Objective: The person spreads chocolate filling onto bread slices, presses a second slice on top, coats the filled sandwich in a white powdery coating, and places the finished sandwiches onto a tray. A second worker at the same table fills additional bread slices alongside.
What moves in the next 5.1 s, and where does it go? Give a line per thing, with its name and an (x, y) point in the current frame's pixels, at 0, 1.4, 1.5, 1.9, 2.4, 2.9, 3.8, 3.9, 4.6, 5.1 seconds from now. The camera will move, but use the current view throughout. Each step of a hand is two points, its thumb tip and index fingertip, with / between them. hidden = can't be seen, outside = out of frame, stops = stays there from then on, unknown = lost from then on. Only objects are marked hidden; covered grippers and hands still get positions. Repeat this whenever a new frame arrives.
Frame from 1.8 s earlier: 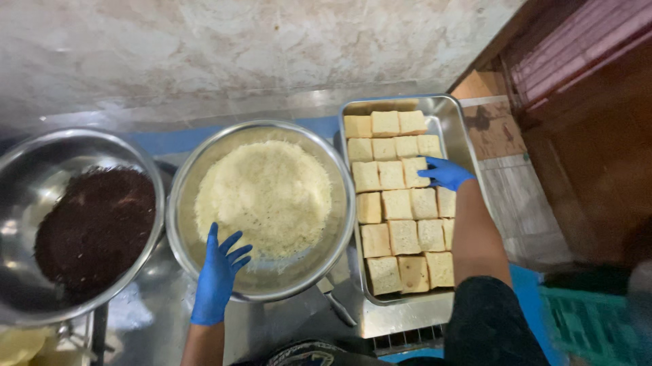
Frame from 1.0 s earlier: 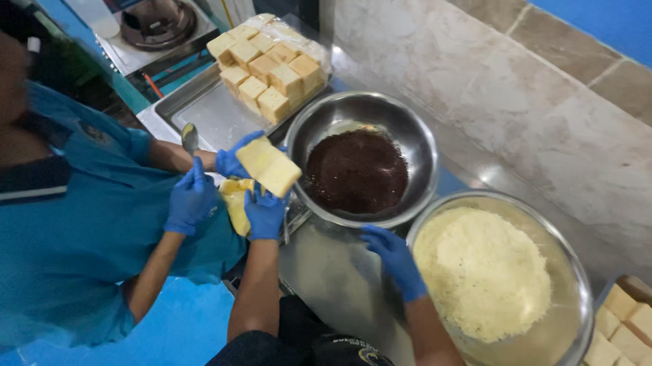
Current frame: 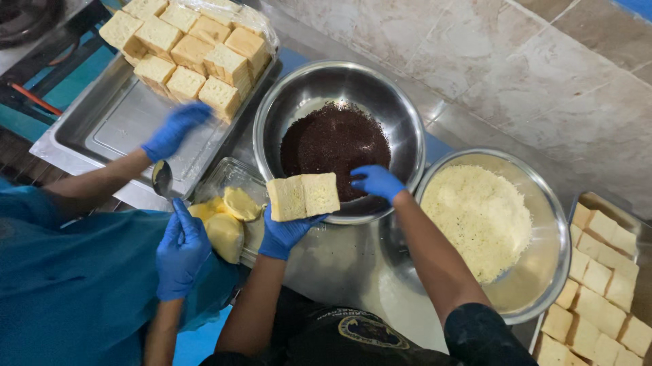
square white bread sandwich: (303, 196) (332, 180) (332, 180) (330, 178) (327, 176) (330, 176) (315, 169) (306, 166) (316, 172) (321, 173)
left hand: (275, 189)/(302, 176) (305, 166)/(334, 161) (305, 166)/(333, 161) (304, 165)/(332, 160) (303, 163)/(331, 157) (305, 163)/(332, 157) (294, 162)/(313, 152) (294, 164)/(301, 151) (291, 163)/(316, 154) (306, 168)/(318, 156)
right hand: (348, 182)/(348, 169) (345, 165)/(339, 160) (344, 165)/(339, 160) (344, 170)/(336, 165) (350, 174)/(338, 171) (353, 158)/(345, 154) (360, 159)/(351, 151) (351, 187)/(344, 179) (343, 175)/(338, 168) (348, 166)/(340, 158)

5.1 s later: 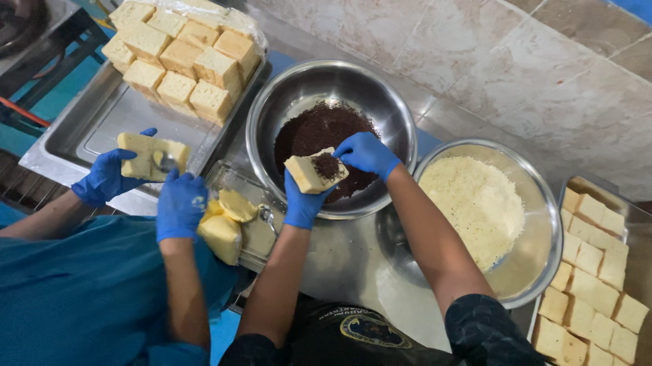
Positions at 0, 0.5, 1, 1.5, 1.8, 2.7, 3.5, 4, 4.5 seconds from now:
square white bread sandwich: (316, 170) (288, 169) (321, 173) (324, 177) (344, 181) (433, 204) (429, 199) (433, 204) (429, 208)
left hand: (300, 165)/(312, 154) (265, 163)/(285, 153) (342, 186)/(321, 161) (320, 175)/(316, 159) (344, 183)/(341, 163) (416, 181)/(438, 188) (415, 178)/(439, 185) (414, 179)/(440, 187) (413, 181)/(440, 191)
right hand: (342, 162)/(334, 155) (439, 229)/(440, 223) (416, 241)/(416, 228) (414, 235)/(414, 225) (420, 235)/(417, 230) (465, 202)/(463, 191) (457, 215)/(454, 205) (468, 200)/(466, 192) (479, 223)/(484, 210)

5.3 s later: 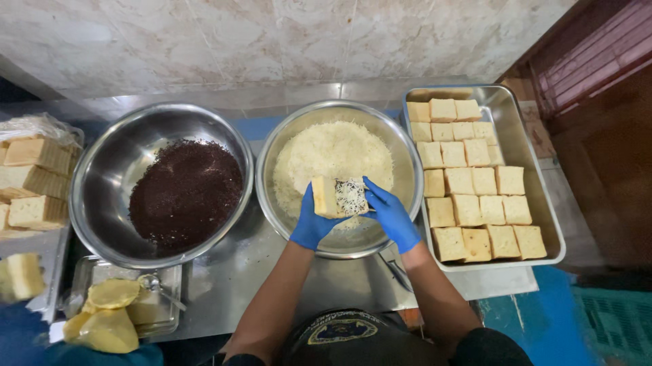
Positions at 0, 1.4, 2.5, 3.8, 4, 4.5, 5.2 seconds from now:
square white bread sandwich: (340, 197) (515, 143) hidden (450, 162) stops
square white bread sandwich: (20, 278) (20, 278) (20, 278) (153, 251) (134, 251) (171, 237) (185, 220)
left hand: (347, 211)/(336, 179) (358, 185)/(350, 175) (132, 288)/(147, 261) (47, 319)/(59, 291) (48, 317)/(61, 286) (117, 248)/(135, 228) (136, 228)/(158, 209)
right hand: (368, 194)/(363, 180) (513, 141)/(505, 136) (393, 159)/(388, 146) (184, 203)/(181, 197) (204, 227)/(194, 217) (176, 250)/(169, 241) (171, 196)/(169, 195)

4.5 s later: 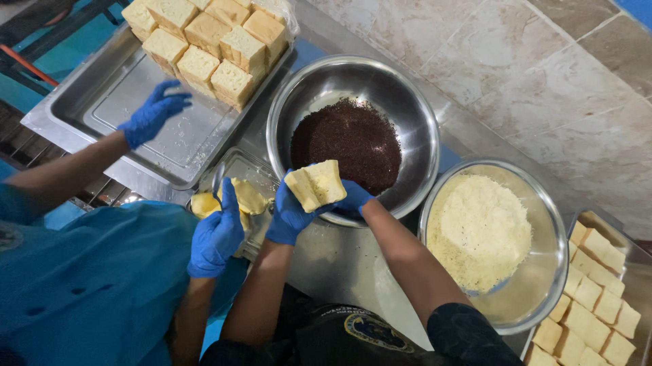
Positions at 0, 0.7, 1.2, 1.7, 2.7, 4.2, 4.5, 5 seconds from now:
square white bread sandwich: (316, 185) (337, 182) (348, 184) (345, 182) (344, 174) stops
left hand: (288, 170)/(313, 165) (313, 165)/(341, 162) (327, 167)/(352, 165) (325, 165)/(352, 161) (324, 159)/(349, 158) (220, 144)/(178, 132) (218, 155)/(207, 134) (206, 168)/(214, 146)
right hand: (318, 201)/(314, 187) (371, 165)/(365, 161) (360, 169)/(353, 162) (362, 180)/(353, 175) (367, 170)/(358, 165) (361, 169)/(355, 162) (348, 171)/(341, 166) (356, 157)/(348, 151)

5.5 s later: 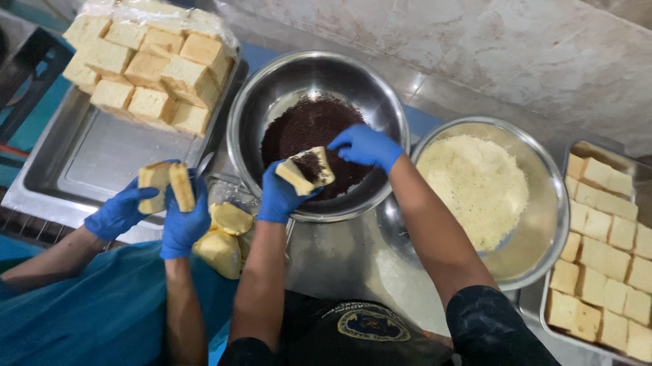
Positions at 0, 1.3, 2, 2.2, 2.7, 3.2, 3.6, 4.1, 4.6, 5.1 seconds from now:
square white bread sandwich: (306, 171) (346, 189) (423, 214) (436, 216) (447, 224) (450, 223) (452, 225) (448, 224) (435, 209) (432, 216)
left hand: (188, 207)/(190, 182) (364, 209)/(350, 195) (409, 196)/(433, 196) (423, 199)/(444, 198) (436, 203)/(455, 205) (438, 202)/(458, 204) (441, 203)/(458, 205) (437, 202)/(455, 204) (447, 228)/(437, 198) (443, 233)/(442, 206)
right hand: (339, 153)/(327, 143) (422, 236)/(418, 220) (446, 241)/(439, 235) (484, 224)/(477, 216) (474, 222)/(467, 212) (477, 220)/(471, 214) (477, 221)/(469, 216) (479, 224)/(469, 213) (444, 236)/(440, 224) (434, 248)/(428, 243)

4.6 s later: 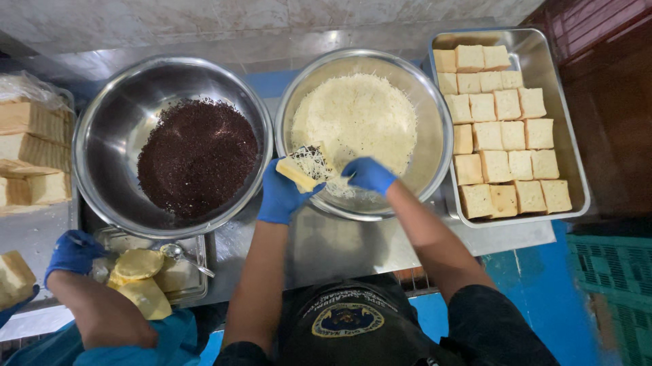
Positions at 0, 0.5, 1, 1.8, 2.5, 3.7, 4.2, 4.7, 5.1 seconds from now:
square white bread sandwich: (305, 168) (306, 175) (315, 171) (344, 161) (465, 93) hidden hidden hidden hidden
left hand: (320, 181)/(305, 155) (320, 187)/(314, 161) (297, 157)/(317, 150) (333, 146)/(335, 144) (352, 144)/(350, 136) (218, 198)/(234, 180) (152, 241)/(172, 221) (161, 229)/(182, 210) (152, 236)/(170, 217)
right hand: (347, 184)/(340, 174) (343, 199)/(338, 197) (329, 163)/(325, 158) (358, 151)/(353, 142) (483, 89)/(484, 80) (439, 83)/(433, 84) (334, 190)/(334, 179) stops

